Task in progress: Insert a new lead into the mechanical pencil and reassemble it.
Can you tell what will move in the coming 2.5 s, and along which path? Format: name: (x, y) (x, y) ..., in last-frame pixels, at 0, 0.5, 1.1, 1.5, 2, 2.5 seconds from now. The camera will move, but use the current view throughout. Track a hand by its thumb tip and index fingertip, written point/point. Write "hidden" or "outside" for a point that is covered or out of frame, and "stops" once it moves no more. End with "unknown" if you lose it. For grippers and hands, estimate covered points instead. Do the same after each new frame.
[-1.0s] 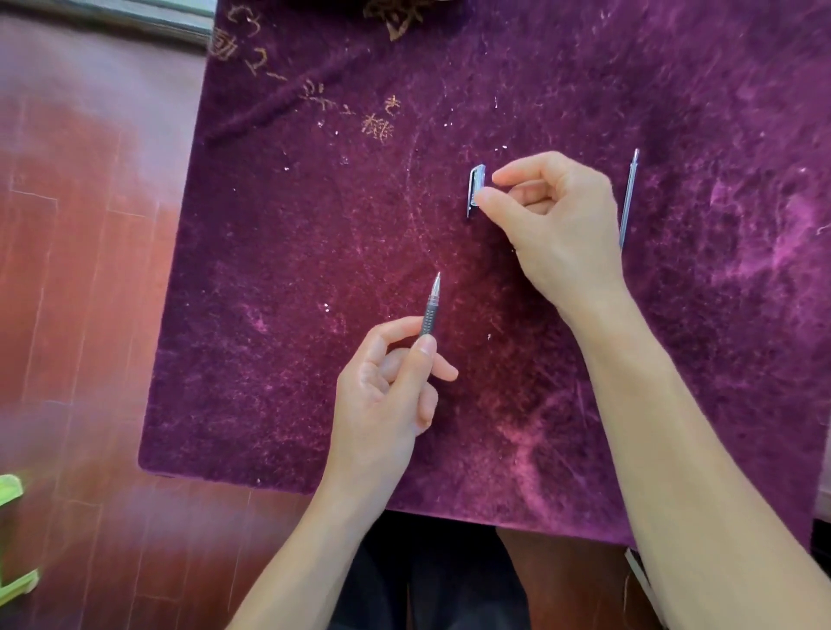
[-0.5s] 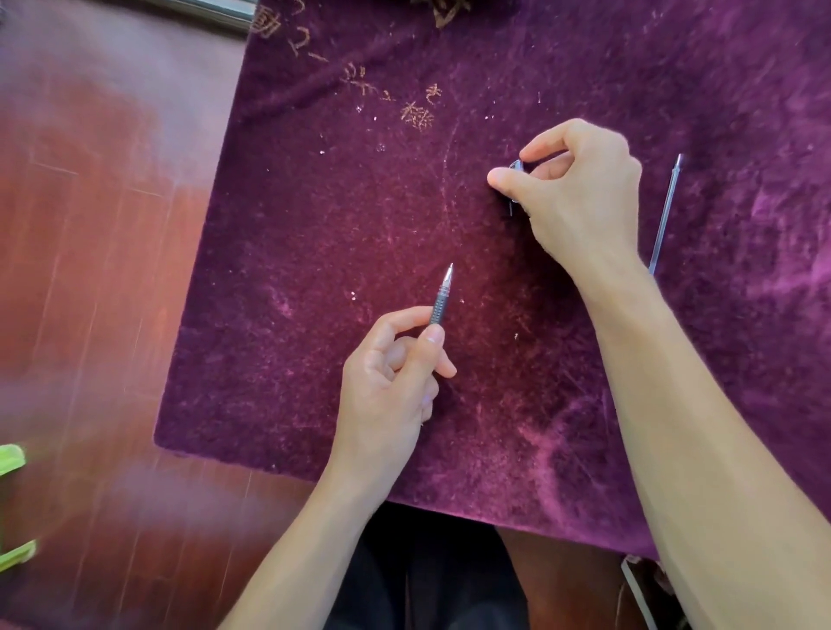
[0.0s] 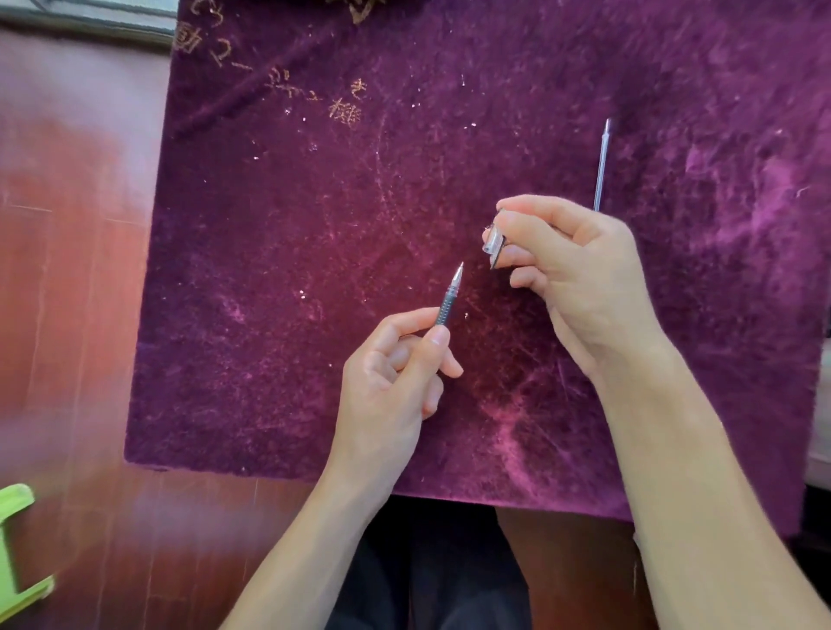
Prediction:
pen body with black grip and silver tip: (435, 331) (476, 365) (472, 364) (473, 362) (473, 352) (490, 381)
clear pen cap with clip: (495, 244) (530, 297) (510, 305) (500, 305) (496, 301) (502, 308)
left hand: (434, 332)/(444, 317) (474, 367)/(484, 353) (471, 367)/(478, 351) (477, 357)/(482, 352) (474, 349)/(478, 354) (497, 356)/(493, 358)
right hand: (505, 223)/(499, 214) (550, 291)/(546, 278) (529, 301)/(523, 283) (511, 299)/(511, 286) (512, 292)/(508, 284) (515, 297)/(516, 282)

